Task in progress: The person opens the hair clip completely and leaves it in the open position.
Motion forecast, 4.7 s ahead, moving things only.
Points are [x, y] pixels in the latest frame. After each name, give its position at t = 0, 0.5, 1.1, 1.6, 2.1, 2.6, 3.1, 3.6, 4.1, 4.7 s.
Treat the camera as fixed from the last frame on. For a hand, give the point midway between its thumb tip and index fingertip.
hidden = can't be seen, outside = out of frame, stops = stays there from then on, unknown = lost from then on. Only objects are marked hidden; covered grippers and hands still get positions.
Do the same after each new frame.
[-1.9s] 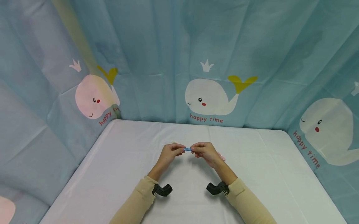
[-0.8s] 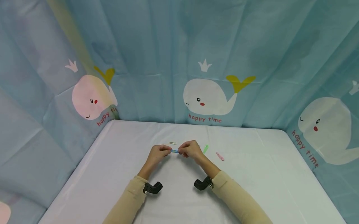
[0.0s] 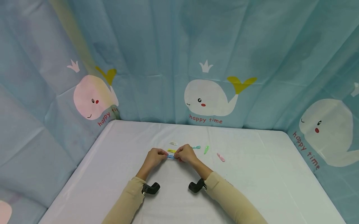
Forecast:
left hand: [163, 158] [162, 160] [167, 150] [181, 146] [187, 148] [189, 148] [190, 149] stops
right hand: [170, 157] [169, 160] [180, 150] [193, 143] [196, 144] [196, 147] [196, 148] [196, 149] [195, 150] [193, 152]

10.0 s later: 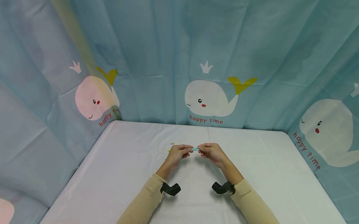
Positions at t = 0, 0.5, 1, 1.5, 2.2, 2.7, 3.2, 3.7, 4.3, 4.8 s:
teal snap hair clip: [195, 149] [196, 147] [194, 145] [191, 142] [186, 142] [186, 144] stops
left hand: [189, 149] [190, 147] [188, 144] [185, 142] [180, 143] [180, 146] [179, 148] [179, 146] [193, 148] [201, 153]
right hand: [195, 149] [196, 147] [193, 144] [190, 142] [185, 141] [186, 142] [186, 144] [190, 140] [200, 138] [205, 145]

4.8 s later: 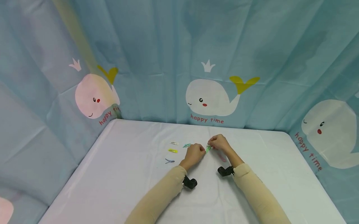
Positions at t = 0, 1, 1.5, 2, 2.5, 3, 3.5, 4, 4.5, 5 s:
green snap hair clip: [208, 149] [207, 153] [206, 153] [204, 150] [203, 149] [200, 148] [198, 149] [196, 149] [193, 150] [193, 149]
left hand: [201, 153] [201, 154] [200, 155] [198, 152] [197, 150] [194, 150] [192, 150] [189, 151] [187, 149] [186, 149]
right hand: [206, 144] [206, 152] [206, 152] [204, 150] [203, 149] [200, 149] [198, 150] [195, 149] [193, 150] [192, 150]

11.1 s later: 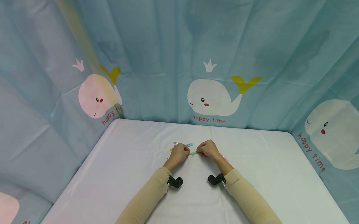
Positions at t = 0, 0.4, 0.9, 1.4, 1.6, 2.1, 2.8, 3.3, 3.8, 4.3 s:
left hand: [186, 153] [192, 150] [205, 156] [216, 158] [218, 156] [217, 156] [218, 158] [218, 158] [217, 157] [217, 154]
right hand: [194, 151] [202, 147] [214, 152] [223, 157] [223, 160] [223, 162] [223, 163] [223, 162] [221, 161] [221, 159]

